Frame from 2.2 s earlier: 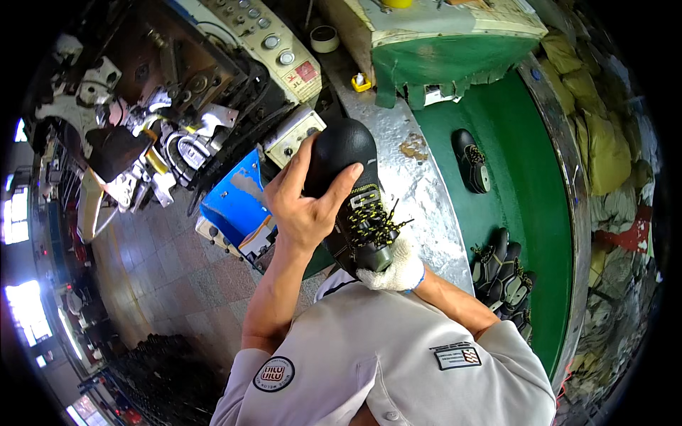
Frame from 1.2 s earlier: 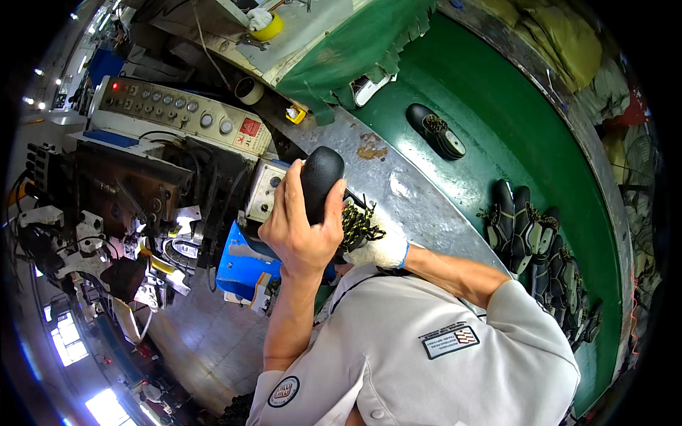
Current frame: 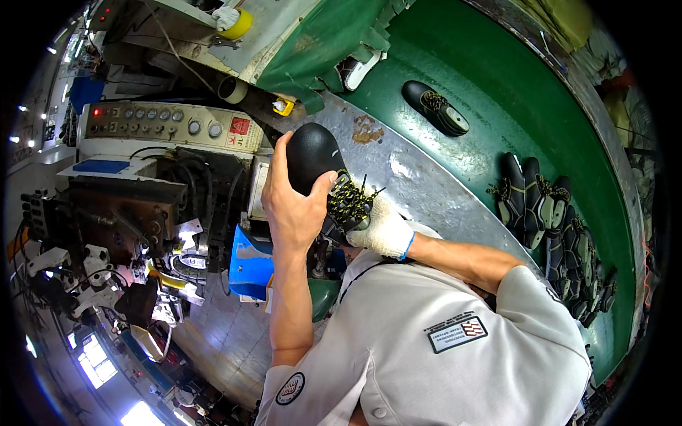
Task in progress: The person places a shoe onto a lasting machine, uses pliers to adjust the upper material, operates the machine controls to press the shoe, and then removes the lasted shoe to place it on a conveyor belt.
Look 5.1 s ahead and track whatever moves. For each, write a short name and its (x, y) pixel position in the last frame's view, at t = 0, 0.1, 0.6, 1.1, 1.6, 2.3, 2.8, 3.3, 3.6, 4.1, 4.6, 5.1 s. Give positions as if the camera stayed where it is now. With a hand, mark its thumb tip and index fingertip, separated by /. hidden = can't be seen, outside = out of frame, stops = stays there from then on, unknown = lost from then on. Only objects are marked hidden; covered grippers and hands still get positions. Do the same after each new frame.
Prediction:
black shoe with yellow laces: (328, 183) (329, 181) (340, 174) (453, 87) (448, 86) (462, 94) stops
black shoe with yellow laces: (357, 70) (357, 70) (357, 70) (357, 70) (357, 70) (363, 74) (272, 196) (226, 289) (218, 289) (209, 277) stops
left hand: (331, 174)/(293, 133) (332, 171)/(294, 133) (339, 150)/(320, 138) (275, 245)/(265, 239) (286, 280)/(279, 278) (286, 279)/(283, 277) (265, 253)/(261, 249) (222, 283)/(224, 274) (220, 291)/(215, 285) (223, 278)/(229, 261) (217, 279)/(223, 262) (217, 277)/(229, 261)
right hand: (350, 237)/(339, 179) (352, 236)/(338, 185) (357, 228)/(350, 194) (469, 108)/(462, 91) (467, 95)/(465, 83) (357, 73)/(375, 75) (322, 188)/(302, 191) (240, 257)/(243, 260) (219, 263)/(223, 265) (213, 253)/(216, 252) (210, 254)/(216, 258) (216, 252)/(224, 254)

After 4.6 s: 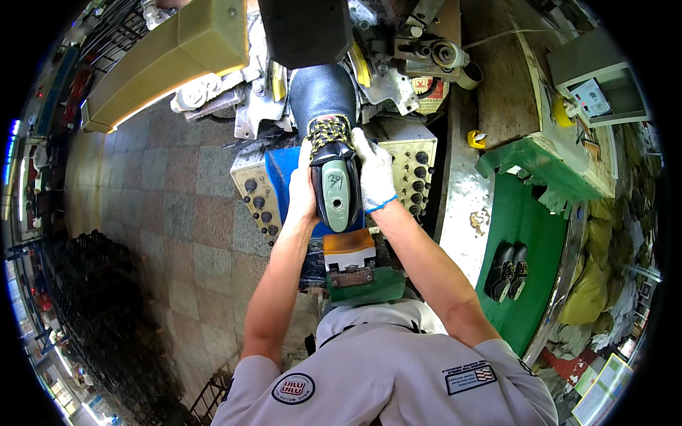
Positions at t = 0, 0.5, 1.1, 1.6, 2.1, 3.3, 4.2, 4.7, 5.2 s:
black shoe with yellow laces: (329, 144) (329, 144) (328, 144) (331, 149) (339, 186) (333, 155) (389, 226) (502, 291) (507, 281)
left hand: (302, 147)/(329, 143) (306, 146)/(335, 154) (304, 146)/(336, 147) (305, 152)/(334, 147) (298, 167)/(300, 153) (344, 178)/(303, 152) (358, 250)/(372, 201) (432, 253)/(427, 230) (491, 254)/(482, 237)
right hand: (357, 130)/(340, 136) (358, 136)/(343, 142) (356, 135)/(343, 140) (357, 139)/(346, 151) (367, 158)/(357, 158) (438, 211)/(425, 203) (472, 209)/(422, 189) (516, 250)/(495, 213) (523, 265)/(514, 234)

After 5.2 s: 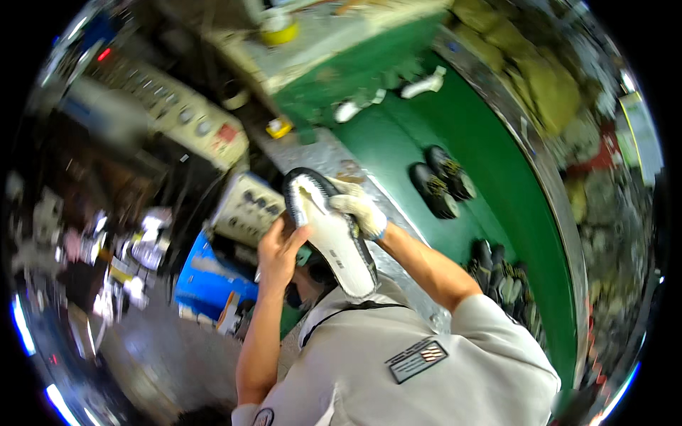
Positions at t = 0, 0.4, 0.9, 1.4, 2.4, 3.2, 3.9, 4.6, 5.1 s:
black shoe with yellow laces: (330, 232) (459, 154) (447, 146) (467, 163) stops
black shoe with yellow laces: (423, 83) (423, 83) (423, 83) (422, 91) (203, 278) (167, 274) (168, 274) (170, 274) (162, 288)
left hand: (301, 227)/(293, 217) (238, 301)/(227, 296) (243, 302)/(237, 299) (243, 302)/(237, 300) (183, 279)/(186, 277) (173, 294)/(175, 277) (168, 289)/(178, 273) (169, 287)/(182, 276) (176, 287)/(161, 288)
right hand: (330, 203)/(311, 183) (444, 135)/(447, 124) (433, 117)/(444, 125) (417, 92)/(418, 91) (212, 264)/(209, 264) (172, 259)/(173, 255) (175, 255)/(178, 254) (174, 258)/(177, 253) (295, 214)/(298, 208)

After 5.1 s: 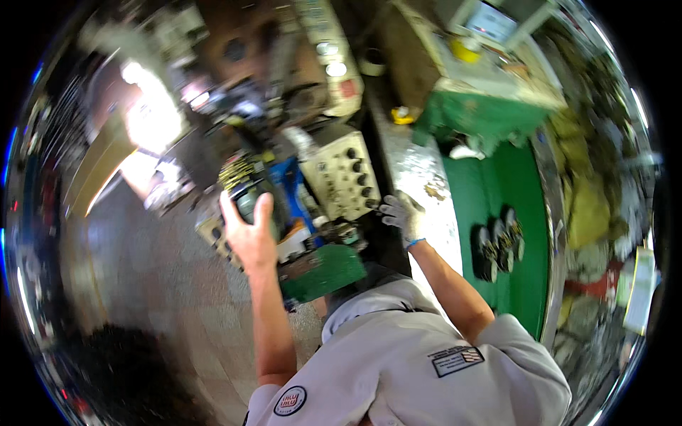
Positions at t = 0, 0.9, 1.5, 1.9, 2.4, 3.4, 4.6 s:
black shoe with yellow laces: (247, 186) (244, 213) (235, 183) (261, 251) hidden hidden (290, 281)
black shoe with yellow laces: (462, 149) (446, 152) (367, 194) (293, 207) (250, 181) (259, 178) (274, 162)
left hand: (267, 196)/(230, 188) (236, 218)/(217, 213) (260, 201)/(234, 196) (243, 224)/(232, 209) (233, 198)/(241, 183) (236, 188)/(254, 181) (316, 260)/(289, 248)
right hand: (402, 195)/(397, 191) (451, 142)/(456, 153) (391, 191)/(370, 192) (319, 192)/(299, 190) (266, 165)/(262, 160) (270, 163)/(264, 169) (382, 189)/(368, 188)

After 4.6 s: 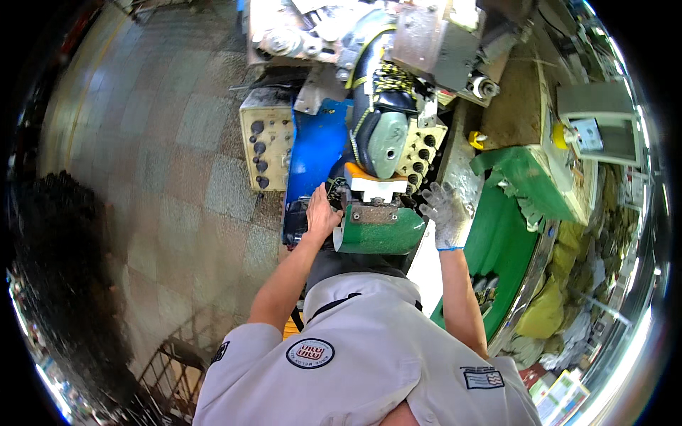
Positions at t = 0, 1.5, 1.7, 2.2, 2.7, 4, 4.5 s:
black shoe with yellow laces: (304, 216) (476, 274) (470, 270) (468, 281) stops
black shoe with yellow laces: (380, 101) (332, 92) (341, 93) (478, 241) (485, 257) (476, 258) (476, 258)
black shoe with yellow laces: hidden (508, 195) (508, 195) (508, 195) (508, 195) (501, 217) (457, 172)
left hand: (339, 210)/(320, 184) (351, 111)/(338, 93) (356, 117)/(340, 108) (457, 231)/(486, 242) (413, 193)/(411, 180) (391, 195)/(388, 188) (395, 127)/(390, 122)
right hand: (459, 193)/(443, 183) (488, 250)/(484, 257) (466, 263)/(476, 268) (523, 260)/(511, 228) (512, 250)/(501, 240) (484, 230)/(473, 215) (450, 173)/(429, 156)

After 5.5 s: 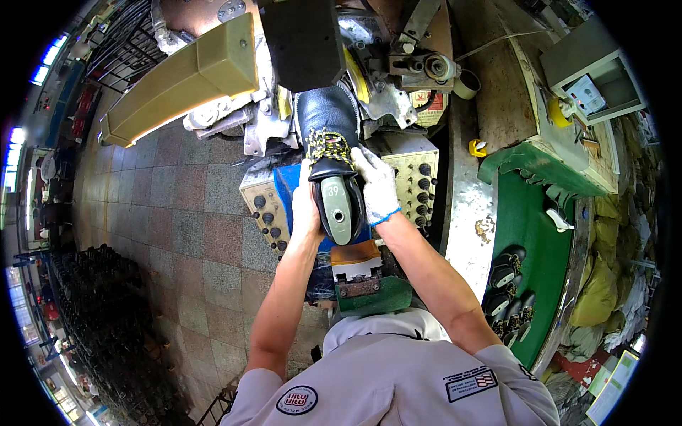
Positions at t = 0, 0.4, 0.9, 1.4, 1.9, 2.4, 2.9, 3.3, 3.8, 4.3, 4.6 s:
black shoe with yellow laces: (332, 162) (332, 163) (334, 169) (339, 184) (292, 183) (287, 198) (312, 188) (316, 215) (319, 285) stops
black shoe with yellow laces: (558, 217) (558, 217) (558, 217) (558, 217) (558, 217) (558, 221) (527, 233) (447, 210) (357, 189) (333, 163) (335, 163)
left hand: (302, 165)/(329, 160) (305, 167)/(330, 164) (307, 169)/(332, 170) (329, 196)/(300, 177) (293, 192)/(267, 187) (284, 200)/(267, 185) (323, 198)/(303, 179) (311, 234)/(290, 207) (314, 159)/(311, 152) (302, 164)/(311, 160) (304, 163)/(331, 163)
right hand: (354, 150)/(350, 143) (353, 155)/(346, 154) (356, 152)/(345, 157) (469, 224)/(461, 219) (527, 228)/(521, 230) (554, 213)/(550, 217) (531, 250)/(518, 228) (465, 213)/(444, 201) (383, 178)/(368, 164) (357, 157)/(348, 144) (358, 152)/(349, 148)

